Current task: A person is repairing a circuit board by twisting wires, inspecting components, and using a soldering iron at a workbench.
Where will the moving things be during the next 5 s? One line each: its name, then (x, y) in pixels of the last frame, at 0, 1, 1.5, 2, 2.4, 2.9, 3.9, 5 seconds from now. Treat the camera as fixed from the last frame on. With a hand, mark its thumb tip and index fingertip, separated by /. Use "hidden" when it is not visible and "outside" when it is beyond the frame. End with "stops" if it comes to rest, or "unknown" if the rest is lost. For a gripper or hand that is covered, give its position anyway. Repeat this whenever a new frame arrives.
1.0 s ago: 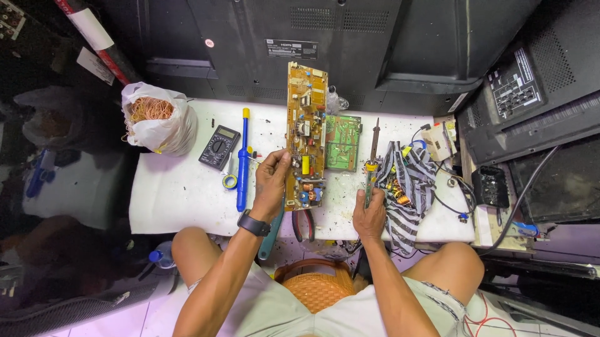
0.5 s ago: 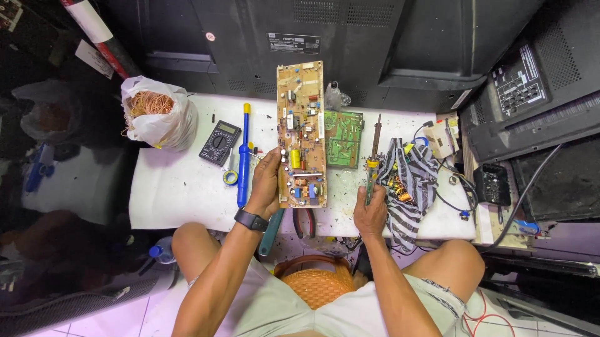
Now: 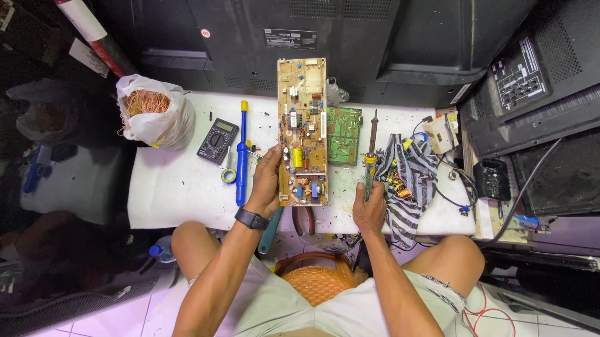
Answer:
long tan and green circuit board: (303, 133) (303, 141) (326, 175) (317, 155) (298, 150) (304, 162) (328, 164) (325, 166)
left hand: (279, 149)/(288, 148) (286, 154)/(305, 151) (299, 175)/(327, 174) (285, 153)/(334, 147) (278, 150)/(314, 140) (304, 169)/(303, 152) (329, 167)/(309, 154) (313, 173)/(307, 156)

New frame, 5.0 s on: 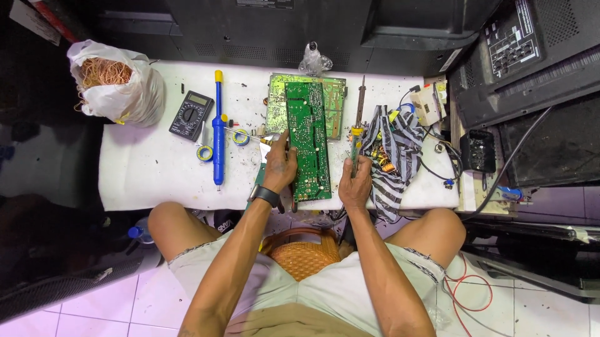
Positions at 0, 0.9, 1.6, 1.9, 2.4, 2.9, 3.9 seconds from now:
soldering iron with yellow collar: (357, 132) (357, 174) (360, 179) (358, 184) (354, 163) (344, 168) (345, 167)
left hand: (294, 149)/(288, 131) (300, 162)/(290, 142) (304, 168)/(292, 147) (305, 170)/(293, 151) (273, 148)/(274, 135) (278, 129)/(280, 126) (283, 130)/(283, 141)
right hand: (349, 161)/(353, 161) (379, 218)/(362, 194) (349, 213)/(358, 200) (368, 211)/(370, 192) (366, 185)/(367, 169) (355, 189)/(356, 176) (358, 189)/(360, 176)

